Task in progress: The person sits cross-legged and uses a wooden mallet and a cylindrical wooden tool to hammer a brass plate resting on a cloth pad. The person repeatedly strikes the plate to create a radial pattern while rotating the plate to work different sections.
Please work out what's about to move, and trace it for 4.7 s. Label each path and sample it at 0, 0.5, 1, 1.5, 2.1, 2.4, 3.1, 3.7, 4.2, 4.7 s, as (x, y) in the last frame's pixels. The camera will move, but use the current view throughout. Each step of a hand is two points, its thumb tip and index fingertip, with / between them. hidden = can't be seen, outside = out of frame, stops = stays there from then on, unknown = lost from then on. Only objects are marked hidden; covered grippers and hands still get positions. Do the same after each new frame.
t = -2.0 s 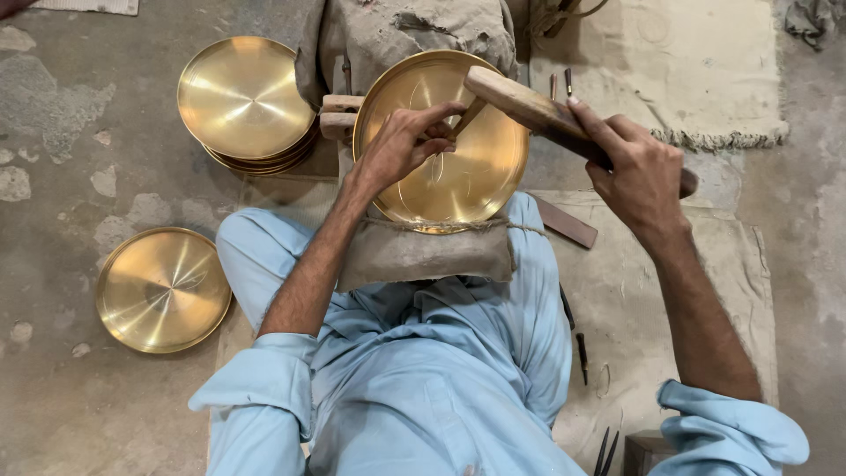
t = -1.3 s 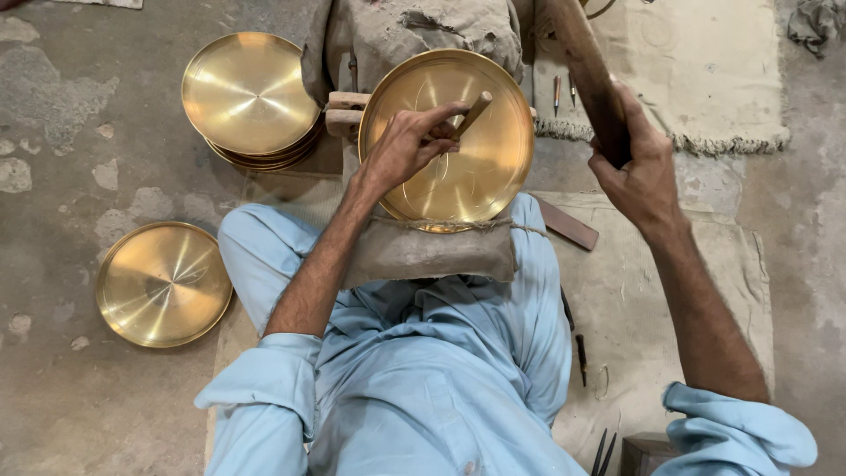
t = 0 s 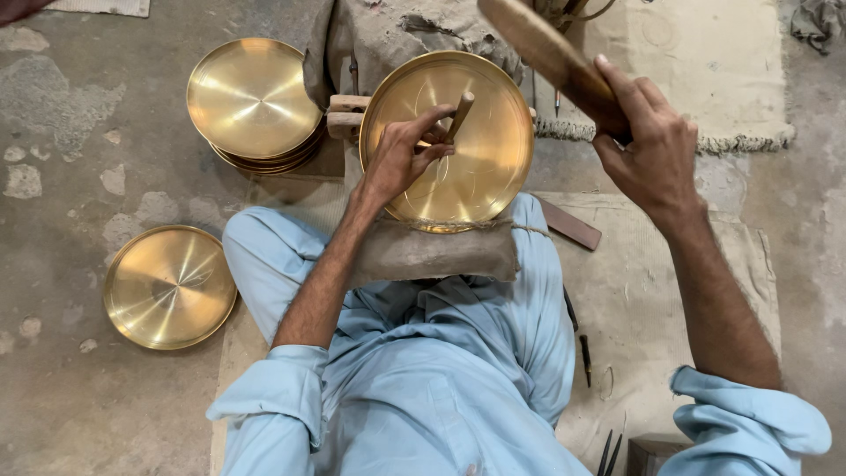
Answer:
long wooden mallet: (566, 69) (571, 112) (566, 114) (570, 100) (564, 102) (556, 75) (568, 107) (567, 105) (564, 104) (563, 63)
cylindrical wooden-handled chisel: (457, 120) (455, 126) (453, 129) (448, 127) (448, 131) (449, 129) (447, 133) stops
left hand: (454, 151)/(461, 104) (453, 154)/(454, 115) (455, 157)/(457, 116) (451, 156)/(445, 105) (450, 158)/(449, 118) (452, 158)/(450, 117) (450, 160)/(447, 122) (447, 162)/(440, 124) stops
right hand: (603, 124)/(609, 59) (587, 129)/(565, 89) (589, 138)/(563, 96) (595, 130)/(574, 72) (589, 118)/(568, 71) (591, 116)/(584, 53) (586, 126)/(554, 86) (589, 119)/(554, 83) (582, 124)/(547, 84) (585, 110)/(579, 44)

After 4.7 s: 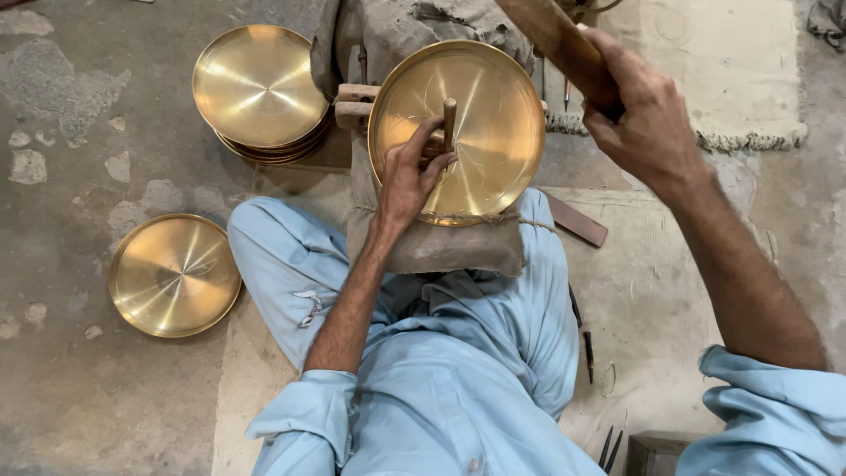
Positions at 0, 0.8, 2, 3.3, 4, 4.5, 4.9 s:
long wooden mallet: (575, 56) (563, 68) (551, 74) (533, 75) (553, 94) (562, 53) (565, 79)
cylindrical wooden-handled chisel: (449, 128) (444, 135) (437, 141) (437, 146) (436, 153) (341, 153) (348, 171)
left hand: (454, 156)/(444, 117) (453, 159)/(442, 122) (451, 163)/(435, 129) (450, 166)/(436, 134) (453, 170)/(434, 146) (375, 167)/(347, 149) (377, 196)/(356, 165)
right hand: (596, 104)/(592, 36) (593, 93)/(572, 34) (581, 91)/(551, 35) (572, 107)/(538, 48) (565, 90)/(520, 63) (563, 105)/(582, 67) (540, 115)/(556, 90)

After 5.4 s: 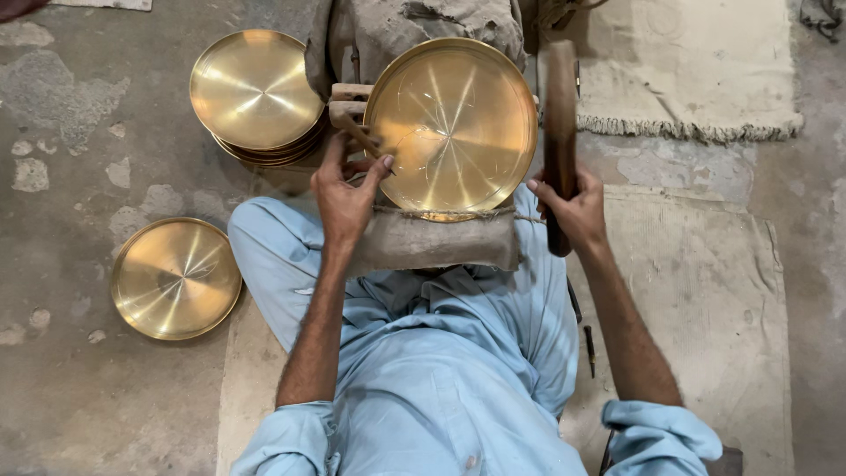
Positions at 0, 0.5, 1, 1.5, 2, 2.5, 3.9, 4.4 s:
long wooden mallet: (560, 148) (592, 175) (549, 112) (551, 112) (535, 80) (533, 80) (554, 108) (524, 80)
cylindrical wooden-handled chisel: (364, 139) (424, 128) (431, 133) (430, 135) (429, 139) (431, 139) (426, 148) (423, 148)
left hand: (388, 155)/(368, 131) (432, 156)/(423, 120) (435, 163)/(429, 124) (435, 160)/(429, 124) (435, 163)/(429, 130) (435, 165)/(429, 126) (435, 170)/(426, 139) (433, 172)/(421, 138)
right hand: (529, 182)/(538, 173) (546, 218)/(557, 201) (577, 155)/(581, 100) (568, 130)/(538, 90) (566, 123)/(552, 57) (568, 113)/(559, 56) (568, 124)/(529, 88) (557, 115)/(536, 61)

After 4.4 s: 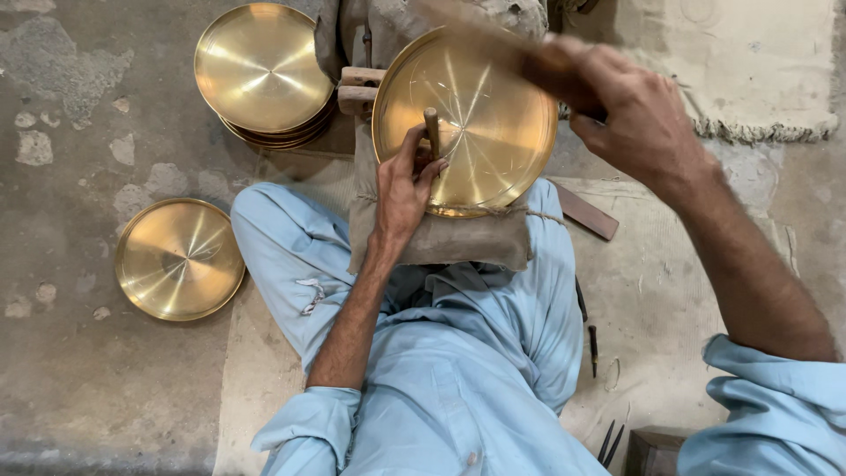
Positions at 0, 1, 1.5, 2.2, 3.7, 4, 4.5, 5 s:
long wooden mallet: (545, 69) (555, 79) (570, 87) (523, 59) (563, 93) (566, 90) (553, 82) (526, 75)
cylindrical wooden-handled chisel: (434, 136) (432, 142) (429, 146) (428, 149) (426, 157) (426, 158) (430, 159) (432, 162)
left hand: (443, 161)/(432, 126) (446, 164)/(430, 131) (443, 167)/(425, 137) (445, 168)/(424, 144) (448, 174)/(423, 152) stops
right hand: (577, 108)/(558, 49) (568, 92)/(535, 46) (569, 89)/(520, 65) (567, 100)/(540, 38) (556, 87)/(512, 71) (558, 84)/(508, 69) (550, 95)/(513, 57) (558, 101)/(522, 47)

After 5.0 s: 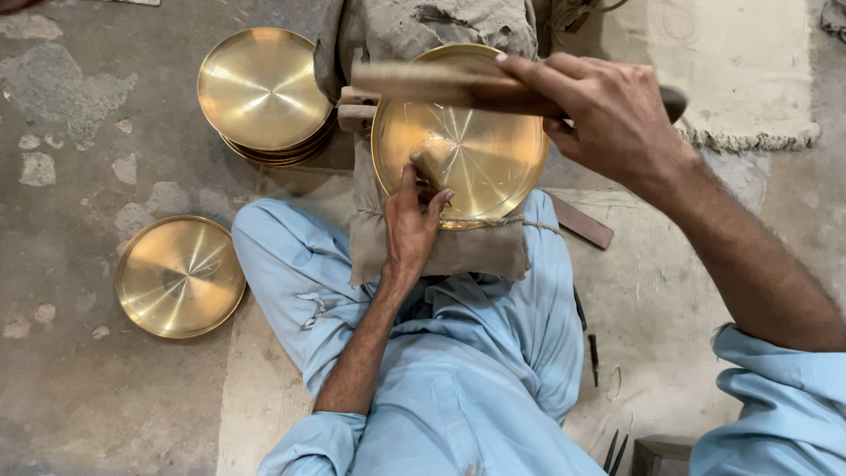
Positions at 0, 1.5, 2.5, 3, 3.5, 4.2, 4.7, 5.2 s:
long wooden mallet: (518, 91) (608, 241) (592, 282) (580, 332) (582, 336) (563, 333) (589, 299) (555, 238)
cylindrical wooden-handled chisel: (430, 176) (328, 155) (263, 212) (244, 221) (220, 224) (339, 153) (350, 140) (423, 102)
left hand: (450, 189)/(424, 168) (358, 171)/(316, 143) (291, 219)/(252, 205) (272, 228)/(236, 214) (246, 229)/(212, 216) (362, 183)/(342, 148) (376, 164)/(344, 127) (443, 131)/(416, 86)
right hand: (550, 115)/(513, 65) (527, 249)/(545, 245) (568, 295)/(570, 272) (557, 327)/(543, 333) (552, 332)/(539, 339) (540, 332)/(523, 332) (563, 318)/(587, 289) (509, 273)/(519, 272)

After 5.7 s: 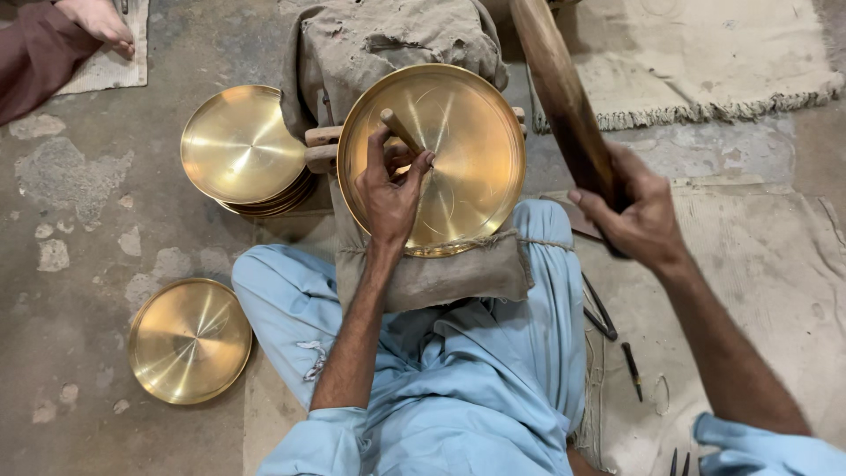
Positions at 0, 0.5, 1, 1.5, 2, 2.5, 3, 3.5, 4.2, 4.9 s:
long wooden mallet: (571, 119) (528, 77) (540, 65) (534, 67) (509, 59) (485, 45) (490, 51) (517, 58) (498, 51) (532, 57)
cylindrical wooden-handled chisel: (404, 136) (404, 134) (405, 134) (406, 133) (407, 129) (408, 129) (414, 131) (416, 131) (421, 134) (426, 135)
left hand: (429, 153)/(401, 125) (430, 151)/(398, 119) (431, 151)/(402, 124) (431, 150)/(402, 124) (434, 149)/(403, 121) (435, 149)/(406, 123) (438, 152)/(408, 124) (440, 154)/(409, 124) (442, 157)/(415, 127) (444, 159)/(419, 124)
right hand: (576, 195)/(592, 149) (544, 92)/(506, 47) (508, 58)/(472, 36) (505, 65)/(464, 31) (521, 60)/(469, 22) (521, 59)/(469, 21) (519, 63)/(475, 22) (523, 61)/(479, 25) (541, 76)/(497, 28) (563, 69)/(510, 21)

